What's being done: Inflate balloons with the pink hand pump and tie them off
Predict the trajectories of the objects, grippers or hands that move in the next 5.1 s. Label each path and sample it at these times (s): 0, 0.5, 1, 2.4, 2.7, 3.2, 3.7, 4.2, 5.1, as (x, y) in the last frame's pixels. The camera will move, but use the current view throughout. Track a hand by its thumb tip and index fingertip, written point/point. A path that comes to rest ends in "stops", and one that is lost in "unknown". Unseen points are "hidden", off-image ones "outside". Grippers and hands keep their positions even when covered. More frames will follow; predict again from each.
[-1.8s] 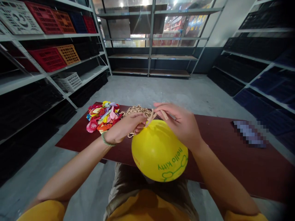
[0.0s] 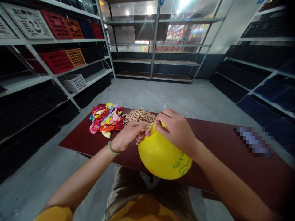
yellow Hello Kitty balloon: (165, 152) (167, 158) (169, 154) (165, 148) (163, 143) (161, 119) (162, 109) (161, 107) (179, 86)
short beige string: (152, 126) (153, 133) (155, 130) (150, 128) (151, 123) (152, 123) (149, 127) (149, 128) (165, 120)
left hand: (149, 127)/(148, 136) (154, 130)/(148, 132) (155, 129)/(150, 130) (151, 120)/(149, 125) (150, 117)/(149, 122) (151, 116)/(149, 120) (144, 123)/(143, 124) (144, 123)/(143, 125) (165, 121)/(163, 116)
right hand: (159, 122)/(158, 126) (159, 142)/(159, 147) (157, 128)/(155, 130) (159, 127)/(161, 132) (163, 131)/(164, 137) (164, 124)/(165, 129) (161, 129)/(159, 131) (162, 131)/(159, 133) (171, 115)/(170, 117)

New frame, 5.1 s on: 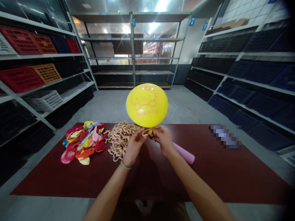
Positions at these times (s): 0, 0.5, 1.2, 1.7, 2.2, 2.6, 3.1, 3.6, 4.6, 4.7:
yellow Hello Kitty balloon: (147, 106) (138, 109) (128, 113) stops
pink hand pump: (182, 152) (182, 152) (164, 145) (154, 142) (136, 143) (142, 143) (146, 144) (144, 147) (134, 153) (134, 153)
light pink balloon: hidden hidden hidden hidden (96, 134) (97, 134) (116, 136) (114, 134) (105, 136) (105, 135)
left hand: (146, 135)/(144, 129) (134, 133)/(135, 130) (104, 144)/(106, 142) (94, 135)/(94, 132) (95, 132)/(97, 131) (96, 131)/(100, 130) (114, 139)/(117, 136) (114, 137)/(111, 131) (107, 132)/(107, 129) (108, 132)/(108, 129)

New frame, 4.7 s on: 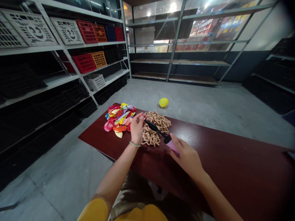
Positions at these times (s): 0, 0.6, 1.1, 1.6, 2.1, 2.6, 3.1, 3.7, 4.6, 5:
pink hand pump: (171, 144) (170, 144) (170, 144) (166, 144) (175, 159) (165, 153) (168, 159) (172, 170) (170, 166) (165, 155)
light pink balloon: (140, 118) (143, 120) (142, 119) (128, 117) (119, 103) (137, 110) (124, 101) (127, 107) (126, 108) (142, 109)
left hand: (143, 116)/(143, 114) (144, 117)/(146, 117) (143, 116)/(150, 117) (136, 111)/(138, 114) (123, 106)/(128, 112) (145, 118)/(150, 125) (136, 110)/(140, 116) (129, 110)/(132, 116) (129, 111)/(133, 117) (147, 121)/(150, 127)
right hand: (173, 148)/(171, 133) (170, 149)/(172, 139) (170, 149)/(172, 139) (170, 155)/(170, 137) (182, 171)/(179, 153) (167, 163)/(168, 148) (171, 170)/(171, 156) (175, 181)/(174, 166) (175, 178)/(175, 162) (167, 166)/(169, 154)

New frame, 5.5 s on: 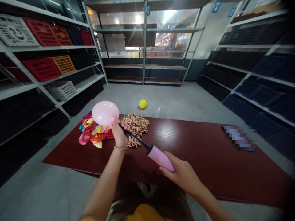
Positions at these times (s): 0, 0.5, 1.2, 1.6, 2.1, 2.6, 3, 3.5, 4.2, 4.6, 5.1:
pink hand pump: (159, 157) (155, 157) (143, 146) (142, 145) (151, 158) (142, 150) (141, 150) (151, 160) (144, 156) (153, 159) (143, 150)
light pink balloon: (106, 113) (108, 115) (114, 109) (110, 115) (98, 114) (114, 113) (117, 110) (96, 115) (100, 114) (96, 115) (104, 113)
left hand: (117, 118)/(120, 123) (116, 120)/(119, 125) (121, 121)/(125, 127) (119, 120)/(124, 125) (108, 119)/(113, 124) (118, 123)/(122, 128) (118, 124)/(123, 128) (109, 119)/(115, 123) (113, 123)/(118, 127) (109, 119)/(114, 123) (114, 120)/(118, 125)
right hand: (163, 167)/(161, 154) (159, 170)/(157, 153) (145, 154)/(146, 144) (144, 151)/(143, 142) (154, 167)/(153, 154) (144, 157)/(143, 149) (144, 156)/(142, 150) (153, 169)/(151, 158) (147, 165)/(146, 154) (157, 168)/(156, 156) (147, 159)/(145, 147)

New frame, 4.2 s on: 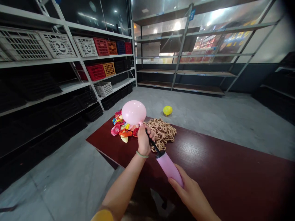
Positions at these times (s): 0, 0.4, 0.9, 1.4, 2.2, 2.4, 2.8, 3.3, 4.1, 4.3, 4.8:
pink hand pump: (168, 166) (178, 175) (168, 159) (177, 173) (189, 177) (180, 166) (181, 178) (166, 155) (170, 164) (166, 160) (180, 173)
light pink balloon: (134, 112) (130, 112) (137, 112) (134, 114) (139, 111) (144, 114) (130, 114) (134, 110) (129, 113) (137, 110) (123, 110)
left hand: (144, 122)/(146, 128) (140, 118)/(143, 123) (144, 120)/(147, 126) (145, 122)/(147, 128) (148, 120)/(151, 126) (157, 126)/(160, 133) (144, 122)/(146, 128) (145, 123)/(149, 128) (143, 124)/(146, 130) (146, 126)/(150, 132) (137, 117)/(141, 123)
right hand: (171, 178)/(170, 166) (182, 187)/(182, 172) (171, 171)/(171, 157) (181, 184)/(180, 166) (192, 189)/(192, 172) (183, 176)/(183, 163) (187, 192)/(186, 174) (170, 164)/(170, 153) (174, 172)/(174, 160) (169, 168)/(168, 157) (185, 185)/(183, 167)

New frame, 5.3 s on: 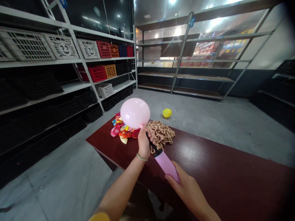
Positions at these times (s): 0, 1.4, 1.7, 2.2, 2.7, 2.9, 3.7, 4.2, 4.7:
pink hand pump: (166, 165) (178, 178) (165, 164) (179, 181) (164, 162) (166, 162) (189, 153) (187, 152) (195, 158)
light pink balloon: (135, 113) (126, 113) (131, 112) (131, 113) (132, 113) (136, 110) (145, 115) (138, 116) (169, 114)
left hand: (144, 126)/(147, 131) (138, 120)/(141, 126) (144, 127)/(148, 133) (144, 123)/(147, 129) (145, 129)/(149, 135) (146, 127)/(149, 133) (144, 131)/(146, 134) (146, 134)/(148, 138) (158, 137)/(156, 142)
right hand: (169, 174)/(169, 163) (182, 190)/(181, 175) (168, 171)/(167, 162) (184, 194)/(182, 178) (168, 171)/(167, 160) (169, 173)/(169, 160) (193, 160)/(193, 150) (187, 159)/(190, 146) (175, 143)/(167, 130)

